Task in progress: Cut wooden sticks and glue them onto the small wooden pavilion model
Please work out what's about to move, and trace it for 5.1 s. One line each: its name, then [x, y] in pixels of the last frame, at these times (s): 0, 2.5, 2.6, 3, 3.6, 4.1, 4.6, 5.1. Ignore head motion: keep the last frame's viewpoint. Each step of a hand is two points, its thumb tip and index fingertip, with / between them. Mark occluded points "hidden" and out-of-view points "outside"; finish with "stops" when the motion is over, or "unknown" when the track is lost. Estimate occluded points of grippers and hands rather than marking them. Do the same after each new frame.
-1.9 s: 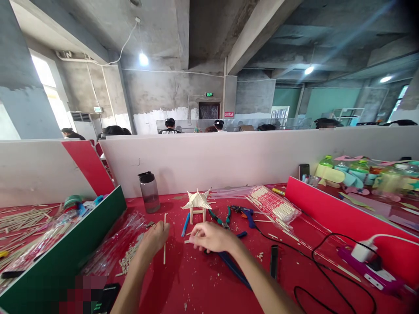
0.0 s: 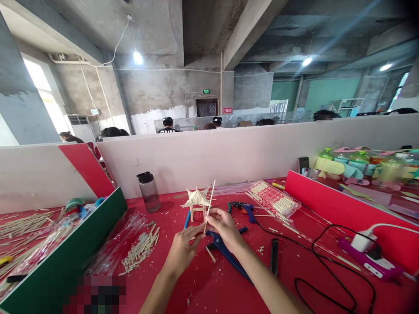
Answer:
long wooden stick: [209, 207] [218, 197] [222, 198] [209, 212] [215, 213] [218, 206] [219, 204] [217, 202]
left hand: [204, 234]/[209, 226] [194, 232]/[197, 229] [200, 230]/[204, 226] unknown
right hand: [206, 216]/[208, 215] [213, 211]/[215, 211] [213, 212]/[215, 212] [208, 228]/[207, 230] [221, 229]/[219, 232] [219, 219]/[218, 222] [217, 218]/[216, 220] [210, 216]/[207, 216]

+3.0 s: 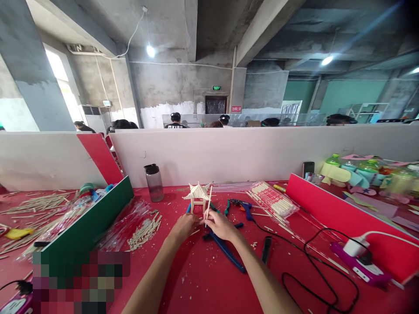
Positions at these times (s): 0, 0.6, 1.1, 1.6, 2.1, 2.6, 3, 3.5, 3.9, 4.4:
long wooden stick: [208, 206] [214, 207] [217, 201] [219, 200] [217, 197] [209, 204] [207, 203] [211, 200] stops
short wooden stick piece: hidden hidden hidden hidden hidden [198, 222] [202, 221] [205, 218] stops
right hand: [205, 220]/[205, 221] [218, 222]/[216, 224] [217, 213]/[216, 216] [215, 212]/[214, 214] [208, 209]/[206, 209] [203, 216]/[202, 211] [204, 214]/[205, 212] [207, 212]/[208, 209] [207, 211]/[209, 208] [204, 214]/[205, 211]

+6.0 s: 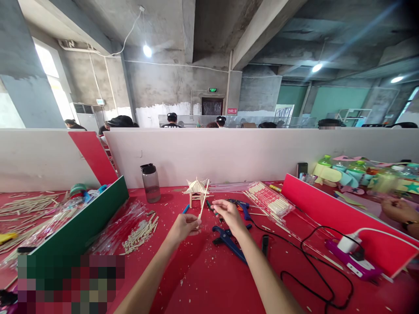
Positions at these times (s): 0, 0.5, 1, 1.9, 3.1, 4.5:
long wooden stick: [203, 203] [200, 203] [170, 186] [167, 187] [189, 208] [193, 210]
blue marker pen: [186, 209] [186, 209] [181, 217] [184, 231] [211, 230] [210, 215]
short wooden stick piece: [198, 221] [196, 220] [169, 204] [168, 205] [187, 225] [192, 224]
left hand: [204, 220]/[201, 225] [202, 220]/[198, 224] [174, 204]/[173, 206] [172, 206]/[171, 208] [191, 225]/[189, 229] [196, 225]/[196, 228]
right hand: [215, 205]/[213, 204] [226, 211]/[224, 213] [191, 215]/[182, 215] [185, 235]/[186, 234] [202, 215]/[197, 216] [198, 216]/[198, 216]

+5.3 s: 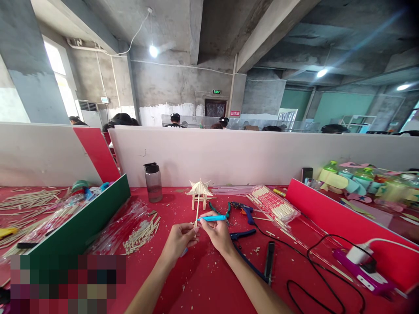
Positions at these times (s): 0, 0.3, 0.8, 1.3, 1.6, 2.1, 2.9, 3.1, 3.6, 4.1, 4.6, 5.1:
long wooden stick: [198, 209] [198, 210] [197, 209] [198, 209] [198, 209] [197, 208] [191, 204] [190, 204] [190, 214] [194, 226] stops
blue marker pen: [215, 218] [215, 218] [214, 218] [215, 218] [215, 218] [216, 218] [199, 240] [198, 244] [199, 254] [196, 241] [199, 242] [200, 242]
short wooden stick piece: [196, 226] [196, 226] [196, 226] [196, 225] [196, 225] [196, 225] [190, 223] [188, 223] [181, 232] hidden hidden hidden
left hand: [201, 228]/[199, 232] [201, 227]/[199, 232] [200, 227]/[199, 231] [200, 227]/[199, 231] [200, 228]/[199, 232] [200, 227]/[199, 231] [194, 222]/[193, 227] [194, 223]/[193, 228] [187, 233]/[182, 238] [187, 247]/[183, 251] stops
right hand: [202, 220]/[201, 219] [202, 220]/[201, 219] [201, 220]/[201, 219] [202, 221]/[201, 219] [202, 219]/[203, 219] [202, 219]/[202, 219] [205, 230]/[196, 227] [204, 232]/[197, 232] [195, 251]/[198, 248] [206, 244]/[200, 240] [210, 238]/[203, 239] [212, 235]/[205, 237]

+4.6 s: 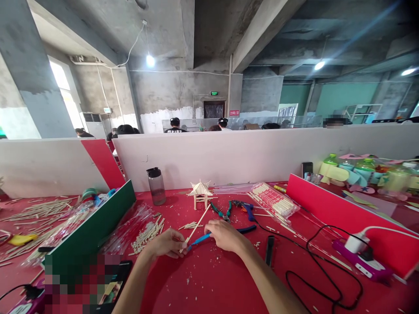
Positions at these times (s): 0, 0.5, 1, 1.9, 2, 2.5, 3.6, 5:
long wooden stick: [197, 226] [197, 226] [197, 226] [178, 208] [170, 201] [178, 212] [192, 209] [196, 214]
blue marker pen: [202, 239] [202, 239] [202, 240] [194, 235] [196, 232] [194, 235] [196, 255] [196, 255]
translucent blue pen cap: [187, 249] [188, 250] [188, 250] [191, 245] [195, 242] [197, 249] [188, 246] [188, 246]
large blue-handled cutters: [244, 231] [244, 231] [244, 231] [244, 231] [244, 231] [244, 231] [235, 240] [206, 225]
left hand: [190, 244]/[187, 249] [189, 246]/[187, 249] [190, 246]/[188, 249] [177, 227]/[174, 232] [172, 222]/[168, 226] [174, 228]/[170, 235] [193, 225]/[190, 230] [196, 229]/[192, 235]
right hand: [212, 235]/[205, 236] [213, 232]/[207, 235] [214, 234]/[207, 237] [194, 228]/[194, 231] [194, 229]/[194, 231] [191, 232]/[190, 233] [230, 252]/[229, 227] [205, 229]/[204, 234]

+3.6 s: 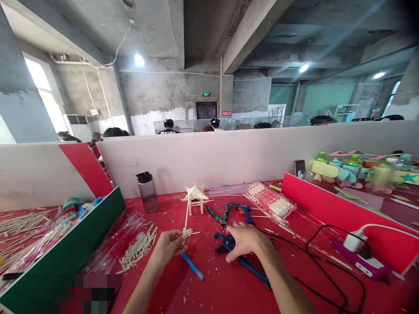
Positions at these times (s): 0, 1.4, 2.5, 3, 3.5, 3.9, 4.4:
long wooden stick: [187, 215] [191, 221] [191, 222] [190, 222] [188, 222] stops
large blue-handled cutters: [236, 251] [210, 238] [209, 238] [209, 238] [207, 240] [204, 240] [204, 246]
left hand: [189, 234]/[186, 239] [192, 238]/[188, 245] [192, 239]/[187, 245] [191, 239]/[187, 245] [190, 241]/[184, 247] [186, 242]/[181, 249] [186, 245]/[180, 253]
right hand: [230, 260]/[227, 232] [202, 237]/[201, 242] [201, 237]/[198, 239] [200, 238]/[198, 241] [196, 236]/[205, 242] [191, 237]/[200, 246] [192, 238]/[199, 253]

